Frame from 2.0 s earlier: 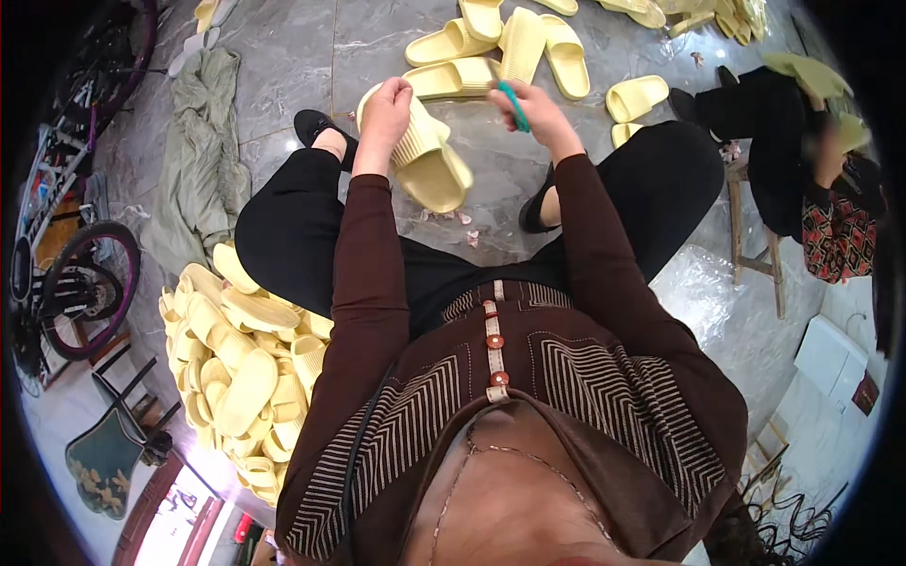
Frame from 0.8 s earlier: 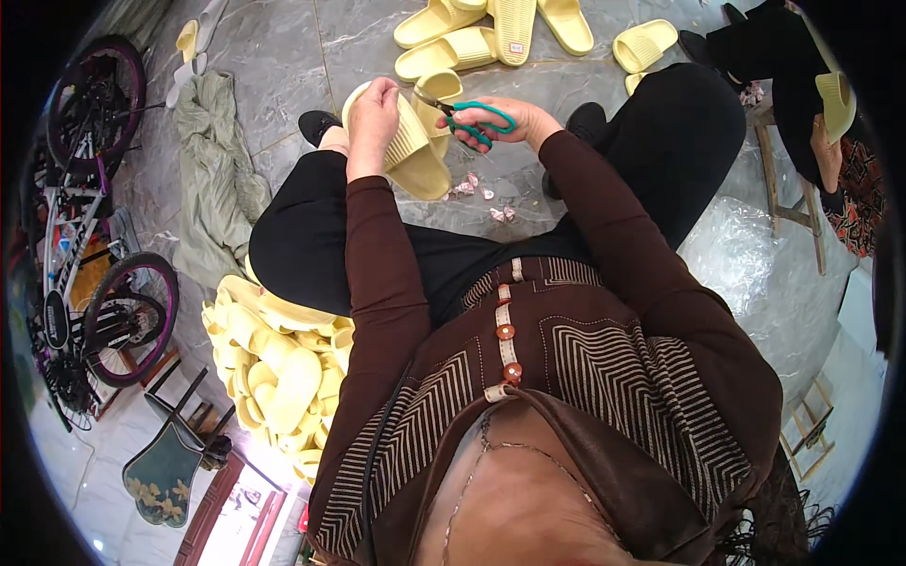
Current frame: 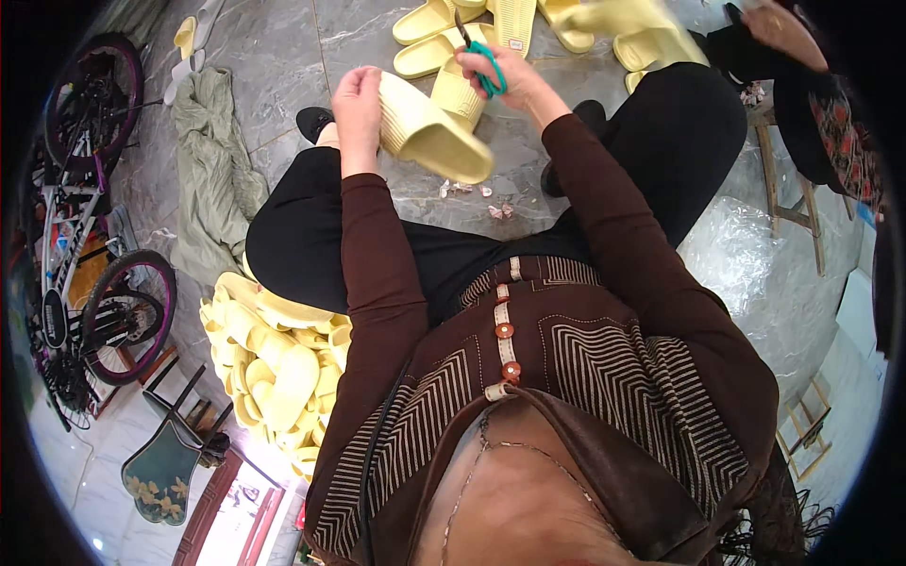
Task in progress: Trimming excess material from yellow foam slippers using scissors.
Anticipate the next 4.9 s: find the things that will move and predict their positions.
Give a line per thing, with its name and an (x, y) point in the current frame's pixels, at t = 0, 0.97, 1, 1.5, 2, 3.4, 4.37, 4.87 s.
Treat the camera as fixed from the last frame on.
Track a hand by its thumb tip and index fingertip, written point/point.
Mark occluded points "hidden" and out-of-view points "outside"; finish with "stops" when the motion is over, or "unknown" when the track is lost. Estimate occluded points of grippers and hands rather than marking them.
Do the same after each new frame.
teal-handled scissors: (478, 57) (480, 49) (480, 49) (518, 37) (584, 12) outside outside outside
yellow foam slipper: (422, 127) (448, 92) (447, 92) (467, 61) outside outside outside outside
yellow foam slipper: (457, 93) (457, 93) (457, 93) (457, 93) (457, 93) outside (277, 17) (317, 47)
left hand: (371, 72)/(376, 71) (477, 74)/(472, 69) (481, 79)/(477, 74) (419, 56)/(419, 53) (424, 105)/(418, 84) outside (227, 26)/(257, 19) (297, 33)/(304, 33)
right hand: (458, 60)/(452, 62) (460, 44)/(459, 56) (462, 49)/(458, 59) (511, 32)/(520, 13) (563, 9)/(582, 2) outside outside outside

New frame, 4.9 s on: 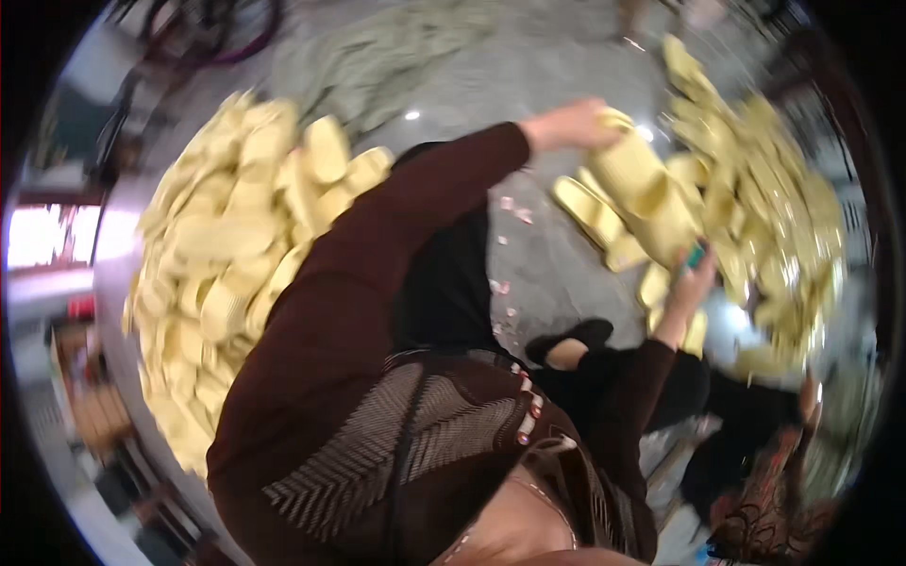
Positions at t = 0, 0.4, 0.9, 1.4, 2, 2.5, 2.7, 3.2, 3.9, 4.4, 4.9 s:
teal-handled scissors: (694, 259) (681, 271) (621, 245) (596, 231) (604, 240) (600, 262) (578, 263) (571, 251) (611, 248) (622, 248) (641, 252)
yellow foam slipper: (665, 219) (380, 31) hidden hidden hidden hidden hidden hidden hidden hidden hidden
yellow foam slipper: (623, 163) (343, 57) hidden hidden hidden hidden hidden hidden hidden hidden hidden
yellow foam slipper: (583, 212) (583, 212) (583, 212) (575, 201) (575, 220) (542, 200) (535, 188) (564, 164) (561, 192) (582, 207) (599, 222)
yellow foam slipper: (606, 195) (606, 195) (606, 195) (606, 195) (590, 185) (587, 220) (587, 231) (617, 225) (619, 269) stops
left hand: (609, 126)/(602, 125) (281, 93)/(289, 78) (180, 130)/(190, 119) (565, 105)/(570, 101) (569, 188)/(560, 192) (562, 195)/(560, 173) (550, 194)/(553, 176) (559, 199)/(566, 187) (565, 171)/(561, 153) (557, 167)/(557, 161) (557, 166)/(559, 156)
right hand: (679, 238)/(696, 226) (673, 234)/(679, 230) (620, 235)/(622, 240) (596, 230)/(603, 233) (593, 234)/(615, 236) (585, 264)/(599, 247) (571, 266)/(574, 245) (567, 254)/(554, 240) (602, 241)/(603, 230) (613, 241)/(636, 234) (641, 247)/(659, 241)

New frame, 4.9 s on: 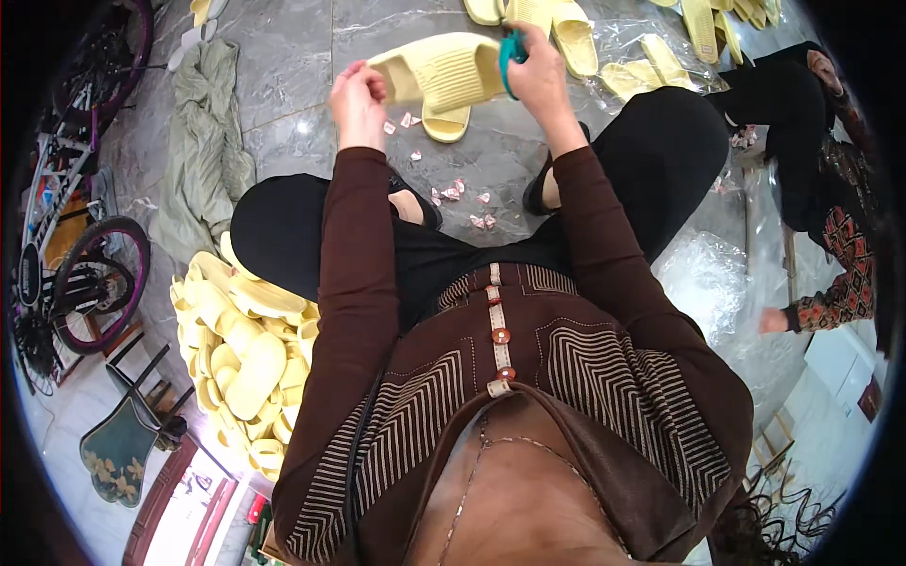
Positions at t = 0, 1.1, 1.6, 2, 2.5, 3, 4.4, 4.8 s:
teal-handled scissors: (510, 52) (589, 32) (615, 6) (646, 9) (563, 22) (579, 13) (537, 45) (587, 33)
yellow foam slipper: (442, 72) (511, 17) (522, 7) outside (458, 34) (481, 25) (499, 64) (538, 50)
yellow foam slipper: (446, 116) (425, 52) outside outside (356, 13) outside (407, 75) (453, 68)
left hand: (368, 72)/(361, 63) (404, 85)/(410, 79) (365, 17)/(362, 8) (333, 14)/(307, 8) (283, 39)/(300, 31) (274, 63)/(255, 35) (322, 78)/(300, 49) (349, 53)/(347, 31)
right hand: (503, 49)/(515, 26) (577, 30)/(597, 14) (598, 5)/outside (613, 8)/outside (541, 29)/outside (550, 18)/outside (528, 65)/(535, 17) (565, 52)/(567, 5)

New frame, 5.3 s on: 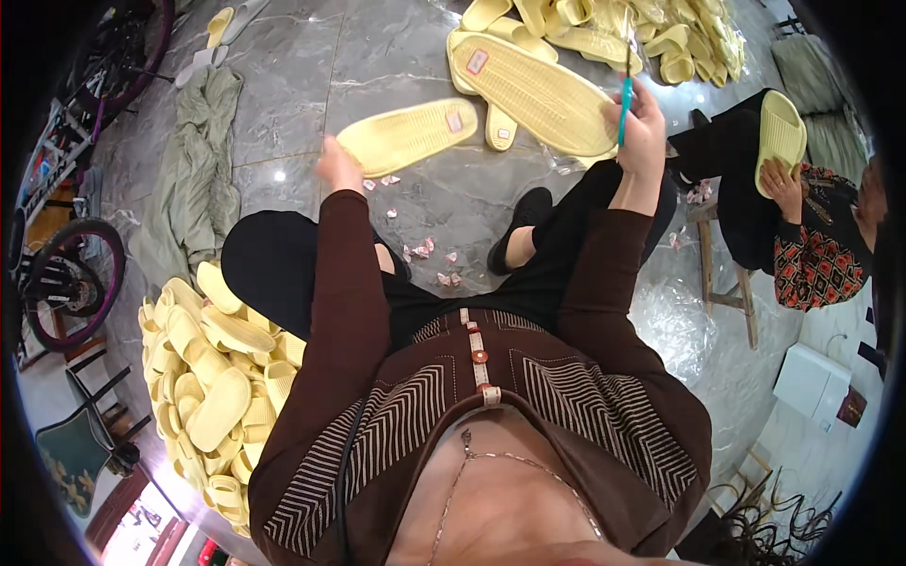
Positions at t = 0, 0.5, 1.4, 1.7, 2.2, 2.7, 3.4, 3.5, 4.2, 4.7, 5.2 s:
teal-handled scissors: (626, 99) (581, 96) (542, 100) (548, 100) (555, 92) (546, 97) (580, 98) (576, 99) (546, 77) (531, 98) (577, 76)
yellow foam slipper: (535, 93) (484, 109) (457, 124) (461, 124) (460, 112) (479, 113) (504, 93) (507, 99) (527, 142) (507, 171) (507, 133)
yellow foam slipper: (406, 136) (410, 178) (410, 178) (410, 178) (410, 178) (430, 148) (435, 144) (435, 144) (474, 125) (454, 144) (479, 69)
left hand: (328, 133)/(338, 138) (396, 94)/(387, 83) (387, 101)/(381, 99) (388, 102)/(383, 100) (380, 99)/(378, 99) (403, 147)/(406, 152) (434, 176)/(429, 175) (429, 157)/(424, 162) (456, 109)/(477, 112) (425, 121)/(443, 124) (402, 98)/(398, 84)
right hand: (603, 105)/(614, 72) (561, 112)/(567, 73) (522, 126)/(527, 75) (526, 127)/(530, 74) (533, 105)/(542, 68) (538, 98)/(547, 64) (562, 101)/(582, 76) (561, 108)/(579, 82) (534, 92)/(537, 60) (513, 109)/(510, 74) (551, 80)/(563, 56)

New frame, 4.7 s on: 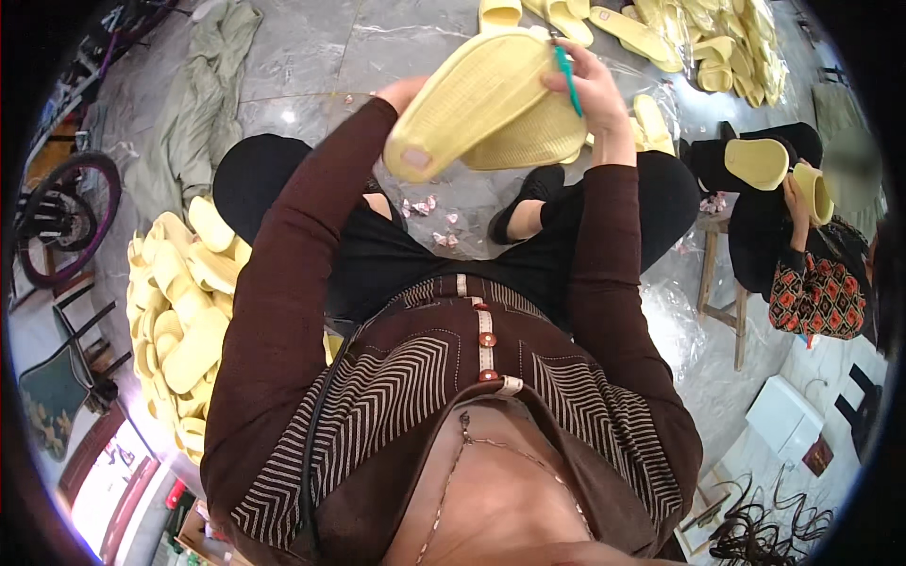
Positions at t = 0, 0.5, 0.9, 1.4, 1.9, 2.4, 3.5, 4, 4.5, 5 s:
teal-handled scissors: (565, 68) (617, 56) (621, 60) (623, 59) (636, 62) (632, 65) (625, 57) (614, 55) (538, 56) (572, 56)
yellow foam slipper: (527, 139) (532, 99) (530, 98) (530, 98) (526, 96) (529, 103) (525, 97) (530, 94) (499, 114) (500, 100)
yellow foam slipper: (474, 102) (514, 28) (513, 24) (515, 23) (521, 17) (520, 25) (512, 19) (513, 21) (465, 52) (484, 31)
left hand: (447, 73)/(465, 80) (425, 45)/(423, 31) (428, 39)/(427, 28) (423, 37)/(422, 30) (431, 36)/(426, 17) (420, 30)/(418, 21) (412, 29)/(415, 28) (380, 39)/(377, 29) (363, 43)/(365, 36) (350, 56)/(358, 54)
right hand: (544, 75)/(546, 41) (590, 54)/(606, 33) (594, 55)/(607, 30) (597, 57)/(609, 30) (610, 60)/(616, 31) (604, 66)/(614, 31) (597, 53)/(612, 31) (586, 49)/(605, 31) (518, 59)/(540, 36) (549, 53)/(567, 36)

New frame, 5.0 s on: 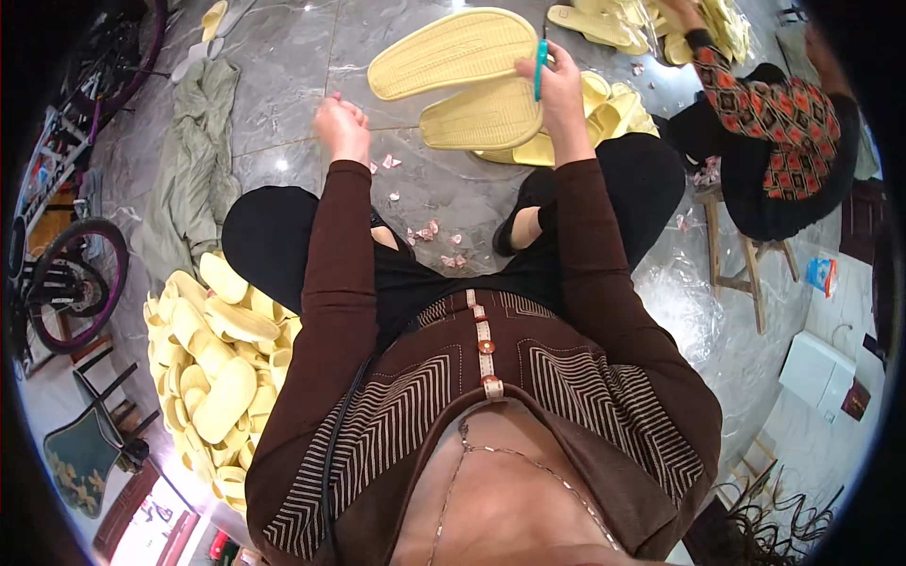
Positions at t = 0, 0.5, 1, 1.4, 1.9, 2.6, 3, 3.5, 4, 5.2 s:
teal-handled scissors: (541, 61) (559, 57) (548, 60) (528, 77) (698, 85) (629, 97) (506, 121) (485, 112) (465, 105) (431, 124)
yellow foam slipper: (481, 116) (484, 108) (470, 104) (427, 103) (413, 55) (367, 45) (364, 41) (370, 29) (362, 27) (276, 72)
yellow foam slipper: (454, 52) (462, 39) (447, 49) (409, 39) (569, 6) (474, 42) (421, 75) (421, 71) (409, 69) (347, 106)
left hand: (334, 96)/(341, 92) (360, 115)/(359, 104) (409, 114)/(426, 122) (428, 111)/(445, 96) (347, 79)/(355, 46) (328, 38)/(319, 20) (322, 47)/(360, 26) (351, 58)/(368, 37) (346, 65)/(378, 40) (279, 116)/(301, 84)
right hand: (518, 62)/(533, 43) (537, 56)/(552, 38) (522, 56)/(534, 32) (502, 74)/(516, 51) (677, 68)/(699, 43) (565, 105)/(598, 55) (495, 120)/(485, 92) (477, 112)/(472, 87) (457, 102)/(456, 78) (410, 124)/(405, 111)

